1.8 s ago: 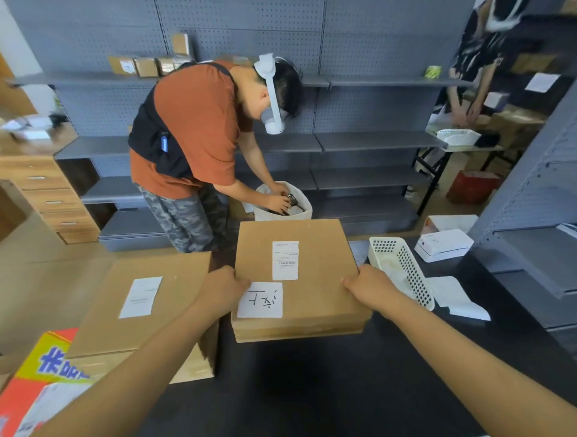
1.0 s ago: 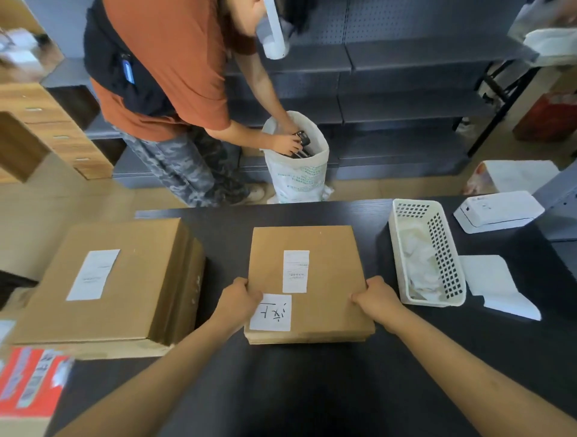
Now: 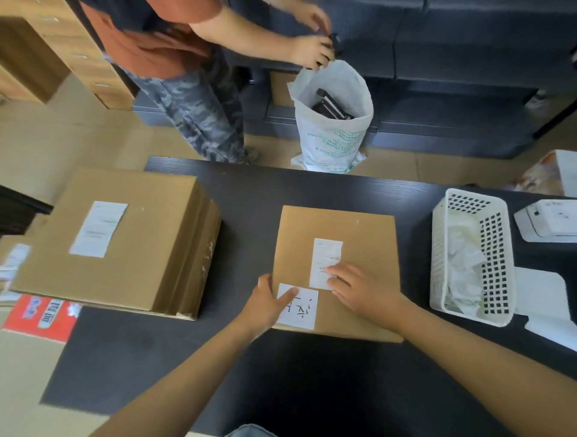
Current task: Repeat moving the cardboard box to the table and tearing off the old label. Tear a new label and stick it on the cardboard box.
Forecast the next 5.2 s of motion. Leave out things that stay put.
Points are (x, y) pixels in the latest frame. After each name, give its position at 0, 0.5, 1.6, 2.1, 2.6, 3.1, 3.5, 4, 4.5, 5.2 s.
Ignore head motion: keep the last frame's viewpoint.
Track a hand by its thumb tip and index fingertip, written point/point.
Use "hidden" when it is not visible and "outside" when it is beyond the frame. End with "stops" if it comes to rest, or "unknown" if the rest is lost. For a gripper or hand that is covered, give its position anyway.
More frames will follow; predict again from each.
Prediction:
narrow old white label: (325, 263) (325, 264) (324, 258) (330, 246) (420, 203) (461, 282) hidden hidden hidden hidden
left hand: (296, 287)/(277, 274) (297, 288)/(279, 273) (299, 272)/(299, 245) (301, 272)/(299, 244) (301, 272)/(300, 243) (307, 275)/(311, 252) (360, 273)/(362, 250) (495, 280)/(497, 260) outside/(573, 292) (561, 332)/(551, 308)
right hand: (343, 301)/(336, 287) (334, 284)/(332, 280) (332, 260)/(332, 266) (346, 232)/(343, 235) (435, 202)/(431, 204) (469, 294)/(460, 290) (470, 287)/(472, 278) outside outside outside

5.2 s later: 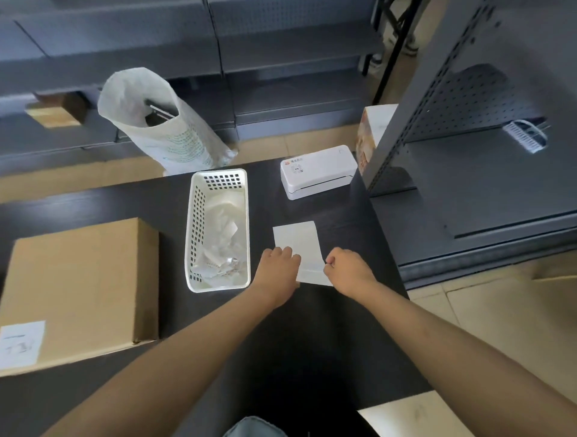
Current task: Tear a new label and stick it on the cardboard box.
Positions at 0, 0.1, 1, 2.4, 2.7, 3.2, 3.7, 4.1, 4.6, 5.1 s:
long white strip of label backing paper: (301, 254) (301, 254) (318, 293) (312, 312) (308, 310) (312, 309) (325, 307) (316, 300) stops
new printed shipping label: hidden hidden hidden (305, 290) (300, 278) (300, 276) (284, 260) (286, 239) (281, 252) (141, 292)
left hand: (298, 275)/(293, 256) (298, 277)/(295, 261) (316, 324)/(319, 310) (318, 304)/(319, 294) (312, 300)/(313, 294) (311, 289)/(307, 293) (264, 235)/(266, 238) (266, 229)/(267, 232) (287, 270)/(281, 266) (92, 319)/(77, 304)
right hand: (330, 263)/(330, 262) (330, 264)/(329, 265) (351, 264)/(341, 292) (319, 310)/(318, 309) (315, 311)/(313, 305) (317, 307)/(313, 305) (344, 321)/(340, 316) (349, 299)/(358, 285) (291, 248)/(295, 250) (179, 282)/(181, 272)

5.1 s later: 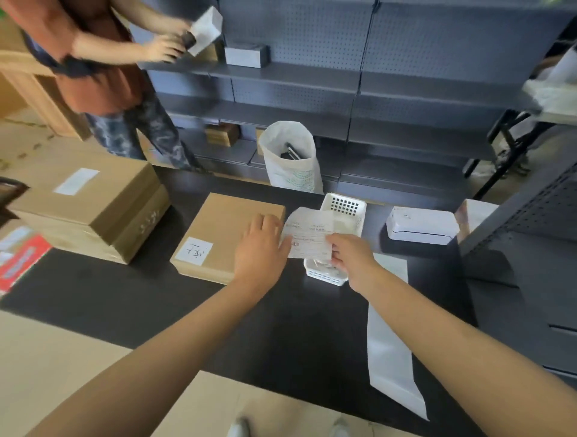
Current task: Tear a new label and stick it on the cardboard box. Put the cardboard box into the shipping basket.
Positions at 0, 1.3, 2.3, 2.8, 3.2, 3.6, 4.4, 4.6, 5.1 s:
cardboard box with handwritten note: (227, 237) (227, 237) (227, 237) (227, 237) (227, 237) (227, 237) (226, 225) (225, 209) (229, 209)
new printed shipping label: (308, 233) (229, 219) (230, 228) (228, 228) (228, 228) (229, 229) (229, 218) (226, 202) (233, 199)
left hand: (287, 232)/(278, 223) (211, 206)/(209, 214) (215, 231)/(225, 221) (221, 231)/(222, 211) (215, 228)/(217, 208) (209, 220)/(208, 202) (195, 213)/(190, 215) (192, 197)/(187, 198) (198, 192)/(193, 194)
right hand: (327, 239)/(327, 236) (245, 217)/(246, 225) (240, 229)/(242, 212) (233, 232)/(242, 213) (239, 232)/(249, 214) (242, 227)/(257, 209) (260, 224)/(276, 231) (258, 208)/(276, 213) (267, 206)/(286, 216)

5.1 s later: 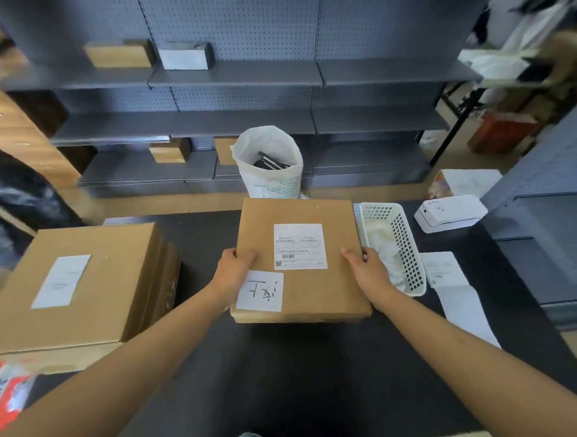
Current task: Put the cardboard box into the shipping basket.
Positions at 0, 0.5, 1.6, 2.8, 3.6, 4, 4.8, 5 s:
cardboard box with handwritten note: (299, 259) (401, 287) outside outside outside outside outside outside
new printed shipping label: (299, 246) (409, 271) outside outside outside outside outside outside
left hand: (252, 249)/(241, 251) (353, 248)/(342, 243) outside outside outside outside outside outside
right hand: (343, 245)/(354, 247) (475, 305)/(480, 311) outside outside outside outside outside outside

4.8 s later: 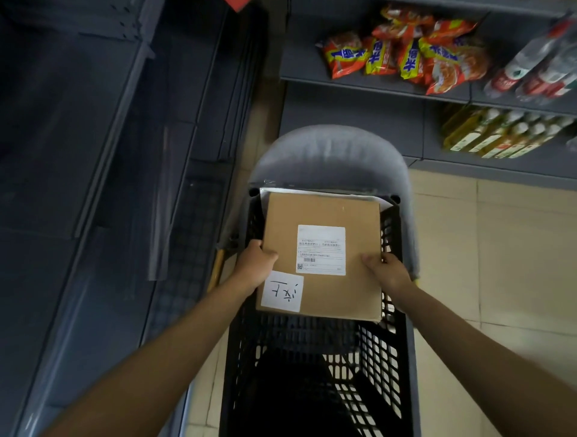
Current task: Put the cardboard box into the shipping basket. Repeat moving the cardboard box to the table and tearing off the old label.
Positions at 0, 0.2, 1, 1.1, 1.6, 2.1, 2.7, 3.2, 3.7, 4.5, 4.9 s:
cardboard box with handwritten note: (321, 256) (320, 254) (322, 270) (313, 298) (313, 298) (313, 298) hidden hidden hidden hidden hidden
left hand: (273, 250)/(268, 244) (274, 247)/(265, 242) (264, 249)/(253, 228) (263, 246)/(258, 222) (124, 282)/(136, 209) unknown
right hand: (364, 253)/(375, 253) (362, 253)/(374, 252) (381, 262)/(383, 258) (387, 255)/(387, 242) (399, 260)/(382, 209) unknown

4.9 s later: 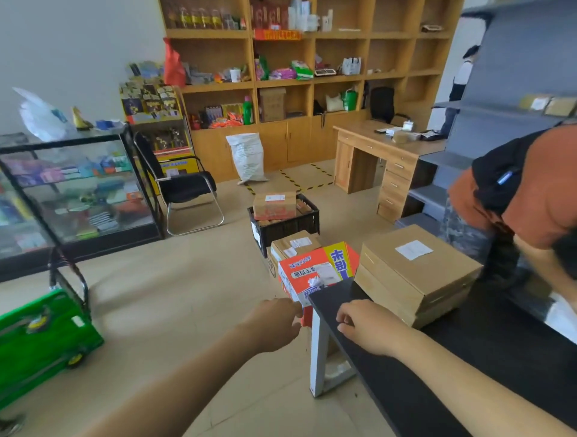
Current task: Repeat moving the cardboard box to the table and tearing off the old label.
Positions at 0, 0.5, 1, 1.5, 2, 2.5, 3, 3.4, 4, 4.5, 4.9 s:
plain cardboard box with narrow label: (418, 266) (418, 266) (418, 266) (413, 263) (413, 262) (465, 275) (573, 358) (569, 381) (552, 397) stops
left hand: (303, 319)/(302, 310) (334, 248)/(336, 250) (383, 247)/(385, 250) (390, 237)/(385, 235) (391, 238)/(388, 236) (436, 242)/(435, 240) (514, 300)/(511, 294) (509, 321)/(503, 311) (502, 346)/(499, 341) (500, 353)/(495, 346) (509, 355)/(512, 336)
right hand: (337, 322)/(337, 320) (366, 269)/(368, 275) (433, 283)/(429, 287) (447, 269)/(461, 283) (449, 270)/(458, 277) (511, 295)/(517, 299) outside outside outside outside outside

